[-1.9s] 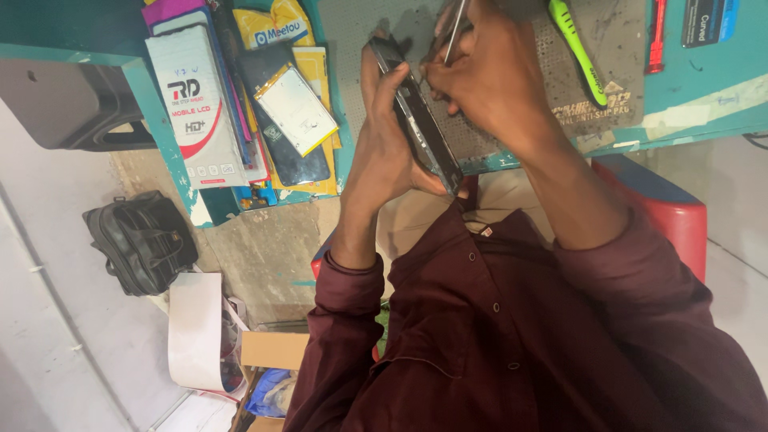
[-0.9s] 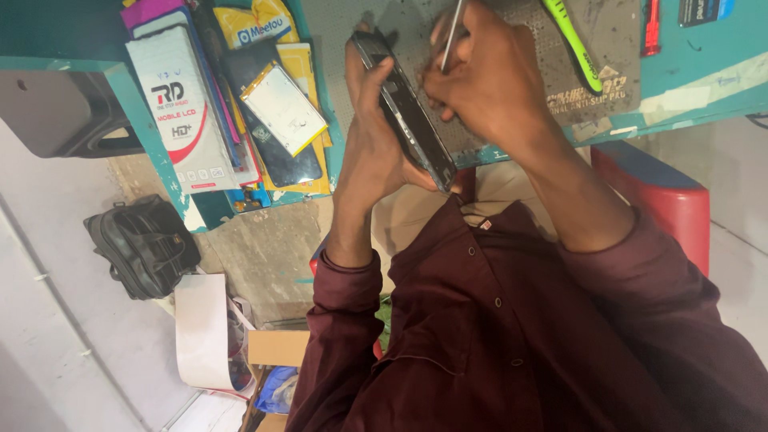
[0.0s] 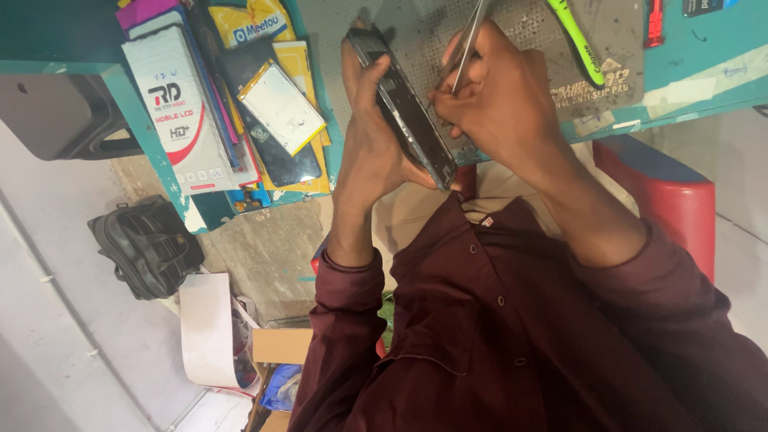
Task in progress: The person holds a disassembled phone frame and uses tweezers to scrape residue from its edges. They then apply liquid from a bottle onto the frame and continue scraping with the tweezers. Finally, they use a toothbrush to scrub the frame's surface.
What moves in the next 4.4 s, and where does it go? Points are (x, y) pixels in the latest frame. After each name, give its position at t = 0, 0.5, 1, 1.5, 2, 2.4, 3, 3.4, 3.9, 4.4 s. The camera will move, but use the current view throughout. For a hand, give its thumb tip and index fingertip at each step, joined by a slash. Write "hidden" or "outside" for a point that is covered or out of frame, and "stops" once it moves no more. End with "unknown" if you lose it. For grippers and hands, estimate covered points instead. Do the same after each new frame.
metal tweezers: (468, 46) (470, 56) (483, 64) (506, 56) (531, 45) (534, 44) (527, 46) (539, 55) (511, 62) (538, 55)
left hand: (456, 156)/(375, 60) (457, 154)/(377, 61) (463, 156)/(377, 63) (464, 185)/(379, 61) (461, 190)/(374, 67) stops
right hand: (431, 90)/(447, 52) (436, 99)/(453, 63) (442, 104)/(464, 71) (458, 94)/(485, 57) (478, 90)/(530, 42) (467, 87)/(529, 35) (483, 79)/(512, 49) (473, 97)/(511, 65) (459, 97)/(493, 69) (466, 99)/(502, 65)

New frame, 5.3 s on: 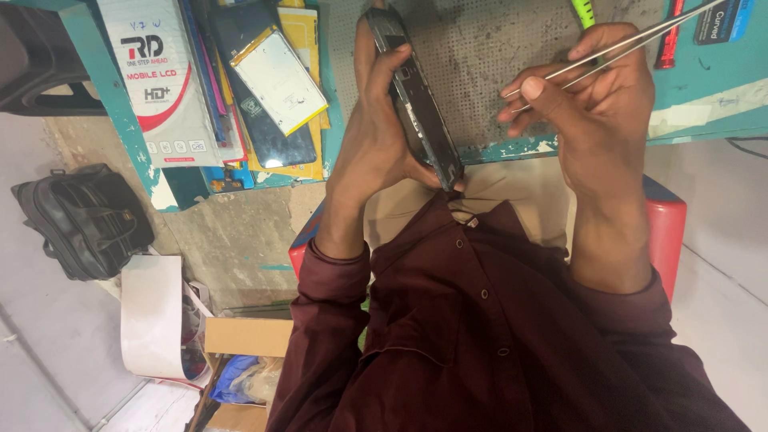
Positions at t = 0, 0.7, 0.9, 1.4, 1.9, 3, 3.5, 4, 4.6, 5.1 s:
black disassembled phone frame: (414, 97) (405, 100) (405, 96) (408, 96) (408, 93) (406, 86) (390, 78) (395, 76) (387, 76) (388, 70)
metal tweezers: (606, 58) (532, 60) (512, 66) (498, 65) (500, 65) (506, 69) (497, 63) (493, 66) (494, 70) (498, 65)
left hand: (463, 188)/(400, 51) (451, 165)/(384, 49) (448, 184)/(378, 55) (458, 183)/(381, 41) (465, 169)/(380, 36) (450, 178)/(382, 34) (441, 161)/(360, 27) (445, 168)/(366, 20) (443, 160)/(356, 30) (442, 133)/(362, 22)
right hand: (532, 79)/(576, 51) (469, 97)/(494, 64) (458, 102)/(485, 67) (457, 93)/(485, 72) (457, 92)/(483, 68) (465, 100)/(486, 77) (456, 94)/(482, 69) (455, 96)/(478, 70) (457, 104)/(479, 79) (459, 97)/(481, 73)

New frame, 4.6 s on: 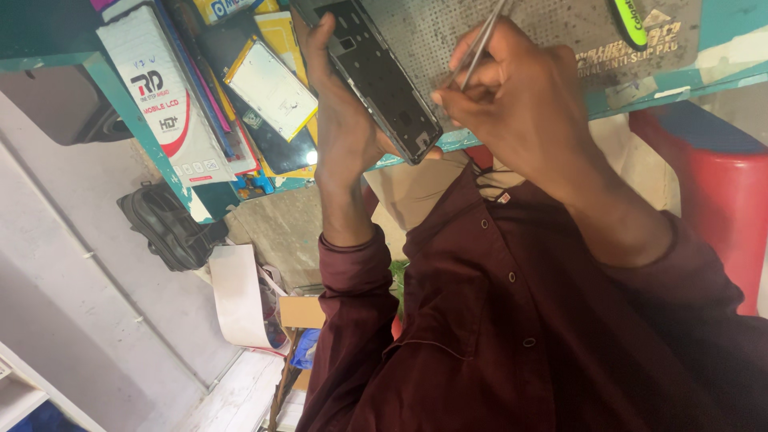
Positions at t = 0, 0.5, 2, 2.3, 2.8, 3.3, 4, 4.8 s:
black disassembled phone frame: (367, 73) (364, 68) (371, 73) (367, 75) (371, 75) (366, 77) (363, 91) (359, 90)
metal tweezers: (476, 48) (478, 43) (503, 53) (507, 49) (541, 50) (524, 49) (515, 52) (537, 56)
left hand: (444, 151)/(326, 32) (441, 121)/(323, 27) (449, 147)/(324, 21) (444, 155)/(318, 35) (435, 135)/(330, 25) (438, 160)/(325, 31) (430, 110)/(329, 77) (444, 132)/(319, 71)
right hand: (440, 95)/(460, 62) (438, 88)/(458, 56) (454, 113)/(474, 83) (456, 104)/(481, 69) (476, 97)/(510, 59) (446, 107)/(467, 72) (444, 95)/(464, 70) (470, 108)/(506, 58)

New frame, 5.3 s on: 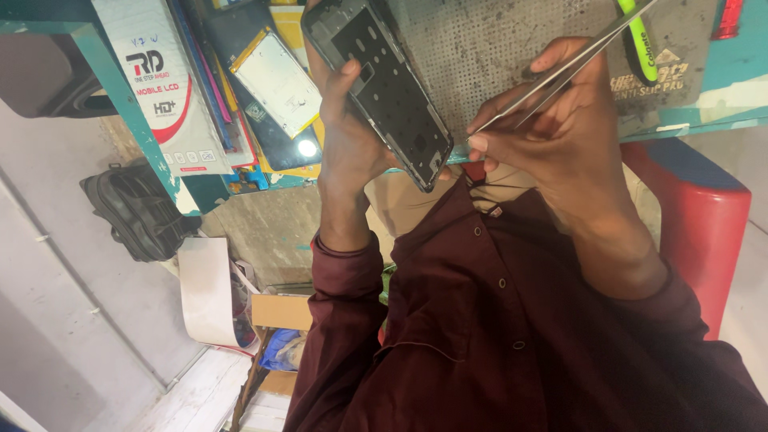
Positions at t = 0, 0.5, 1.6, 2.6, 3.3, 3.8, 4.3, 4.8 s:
black disassembled phone frame: (379, 91) (374, 91) (387, 80) (394, 72) (397, 74) (394, 74) (394, 74) (392, 66)
metal tweezers: (558, 74) (573, 68) (531, 35) (517, 33) (530, 48) (527, 54) (537, 67) (528, 54)
left hand: (451, 149)/(346, 65) (444, 144)/(340, 66) (444, 150)/(352, 22) (452, 121)/(359, 20) (428, 90)/(363, 20) (445, 112)/(362, 15) (428, 92)/(361, 19) (455, 151)/(356, 17)
right hand: (479, 133)/(544, 72) (474, 142)/(551, 47) (458, 81)/(486, 47) (456, 75)/(484, 43) (464, 83)/(491, 57) (471, 98)/(496, 69) (470, 102)/(499, 74) (476, 100)/(499, 75)

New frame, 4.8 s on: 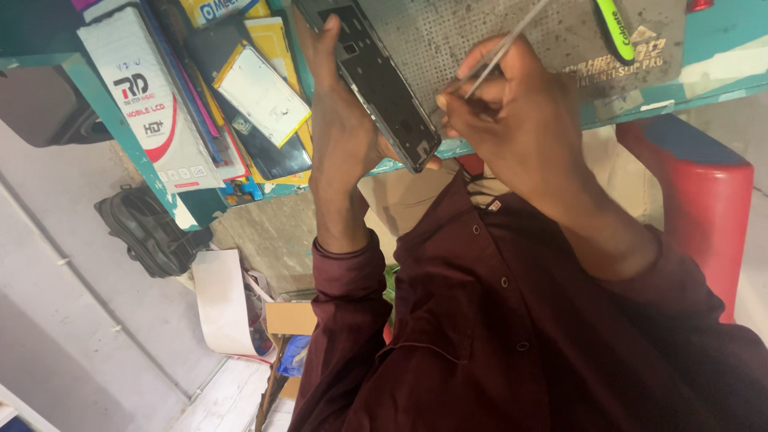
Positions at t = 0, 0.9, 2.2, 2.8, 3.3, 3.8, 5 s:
metal tweezers: (498, 56) (528, 88) (533, 101) (515, 89) (511, 86) (517, 73) (499, 60)
left hand: (440, 154)/(329, 35) (418, 102)/(341, 37) (412, 95)/(340, 33) (435, 121)/(338, 33) (419, 101)/(337, 35) (420, 104)/(339, 40) (425, 106)/(336, 39)
right hand: (452, 104)/(473, 78) (466, 126)/(485, 98) (464, 131)/(489, 103) (451, 115)/(477, 89) (444, 109)/(470, 86) (448, 107)/(474, 86) (427, 82)/(456, 62)

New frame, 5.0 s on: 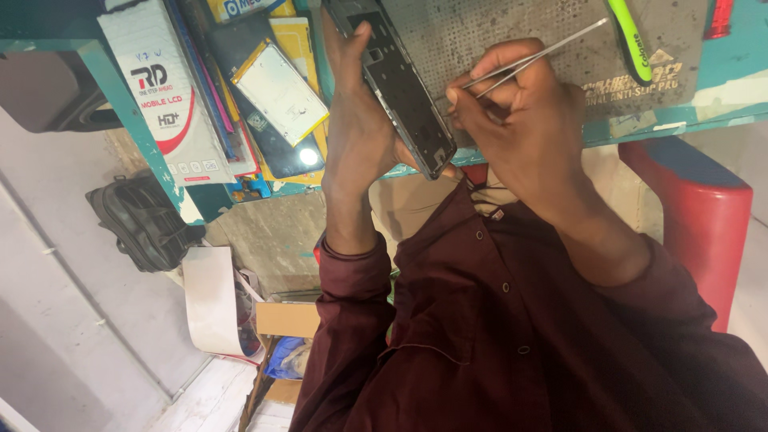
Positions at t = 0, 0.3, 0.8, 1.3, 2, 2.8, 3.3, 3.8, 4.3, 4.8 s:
black disassembled phone frame: (392, 83) (388, 82) (388, 83) (392, 84) (390, 84) (397, 95) (407, 127) (410, 124) (412, 125) (388, 143)
metal tweezers: (523, 64) (505, 48) (495, 23) (489, 20) (467, 18) (522, 8) (480, 12) (483, 16) (474, 13) (449, 23)
left hand: (440, 106)/(358, 32) (438, 103)/(354, 31) (438, 109)/(353, 29) (434, 123)/(359, 37) (438, 106)/(355, 28) (394, 90)/(370, 43) (445, 154)/(387, 86) (450, 155)/(389, 81) (427, 123)/(393, 82) (436, 179)/(346, 104)
right hand: (448, 81)/(480, 62) (442, 74)/(470, 48) (437, 54)/(467, 34) (433, 51)/(462, 27) (425, 47)/(449, 12) (453, 46)/(483, 7) (431, 50)/(453, 15) (432, 51)/(461, 15) (435, 46)/(454, 11) (435, 55)/(446, 16)

